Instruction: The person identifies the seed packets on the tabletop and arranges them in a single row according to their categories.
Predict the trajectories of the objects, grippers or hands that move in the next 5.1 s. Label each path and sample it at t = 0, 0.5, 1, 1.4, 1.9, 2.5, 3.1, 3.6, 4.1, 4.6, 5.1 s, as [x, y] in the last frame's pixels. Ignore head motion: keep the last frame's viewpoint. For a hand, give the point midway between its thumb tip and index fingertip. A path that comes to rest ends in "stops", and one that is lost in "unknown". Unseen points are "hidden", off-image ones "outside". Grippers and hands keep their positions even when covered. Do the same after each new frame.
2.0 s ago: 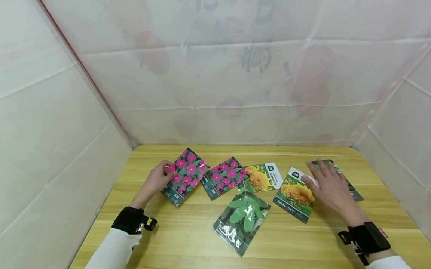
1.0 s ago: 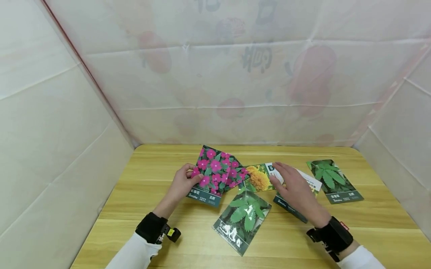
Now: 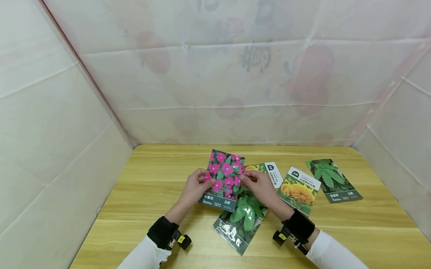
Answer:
pink flower seed packet: [223, 180] [221, 187] [203, 191] [183, 193] [173, 197] [169, 200] stops
pink flower seed packet: [230, 176] [230, 176] [230, 176] [230, 176] [230, 176] [230, 176] [230, 176] [230, 176] [224, 174] [226, 177] [227, 161]
left hand: [210, 180] [203, 178] [185, 182] [164, 185] [156, 190] [153, 191] [196, 176] [210, 176] [209, 182] [208, 176] [208, 172]
right hand: [237, 178] [236, 185] [235, 189] [243, 189] [244, 193] [246, 189] [259, 175] [260, 174] [259, 175] [258, 176] [254, 177]

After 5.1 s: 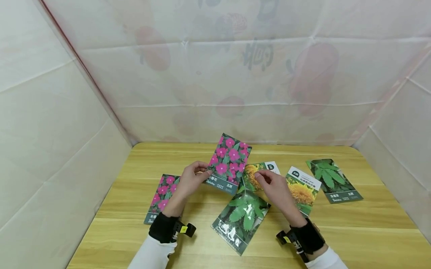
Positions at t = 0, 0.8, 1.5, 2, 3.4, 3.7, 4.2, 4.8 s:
pink flower seed packet: [228, 163] [238, 171] [228, 180] [220, 185] [200, 203] stops
left hand: [208, 171] [218, 176] [209, 170] [198, 170] [193, 173] [203, 174] [208, 172] [210, 173]
right hand: [254, 177] [250, 179] [245, 180] [235, 183] [228, 189] [244, 186] [253, 193] [255, 206]

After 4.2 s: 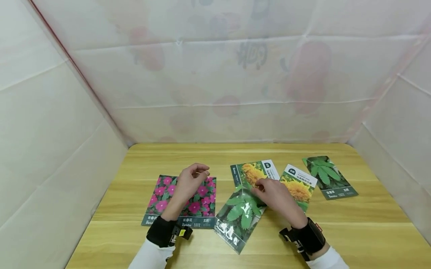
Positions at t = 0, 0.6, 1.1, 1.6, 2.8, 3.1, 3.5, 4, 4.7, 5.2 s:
green leaf seed packet: [240, 217] [240, 216] [242, 208] [243, 194] [224, 174] [224, 175] [227, 176] [233, 179] [237, 183] [233, 199]
yellow marigold seed packet: [255, 174] [255, 174] [255, 174] [255, 174] [257, 174] [265, 172] [272, 169] stops
yellow marigold seed packet: [296, 190] [296, 190] [296, 190] [296, 190] [297, 191] [304, 190] [309, 188] stops
left hand: [205, 171] [207, 172] [211, 175] [224, 183] [204, 171] [206, 172] [208, 174] [216, 178] [218, 179] [202, 175]
right hand: [251, 192] [252, 204] [252, 185] [253, 170] [250, 186] [258, 182] [265, 176] [251, 173] [251, 178] [247, 191]

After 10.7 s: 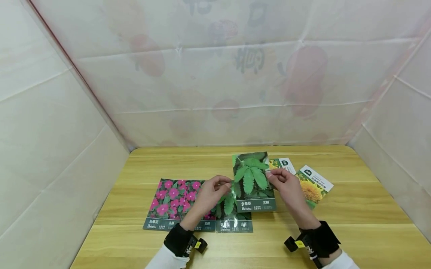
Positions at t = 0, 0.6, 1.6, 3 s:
green leaf seed packet: [253, 182] [247, 184] [235, 175] [235, 175]
yellow marigold seed packet: [279, 167] [279, 167] [273, 171] [298, 166]
yellow marigold seed packet: [308, 189] [308, 189] [310, 187] [336, 182]
left hand: [228, 185] [229, 185] [217, 177] [217, 177]
right hand: [265, 175] [260, 179] [267, 182] [296, 176]

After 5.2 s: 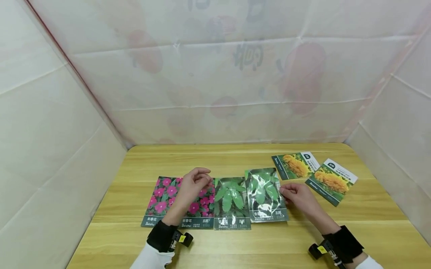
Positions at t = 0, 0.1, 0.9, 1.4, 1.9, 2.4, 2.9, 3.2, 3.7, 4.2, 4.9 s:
left hand: [206, 176] [205, 175] [206, 176] [205, 176] [223, 188] [228, 209] [226, 203] [223, 190] [210, 186] [206, 187] [207, 185]
right hand: [278, 192] [279, 194] [279, 198] [280, 200] [267, 197] [262, 203] [266, 193] [299, 172] [337, 172] [336, 177] [352, 167]

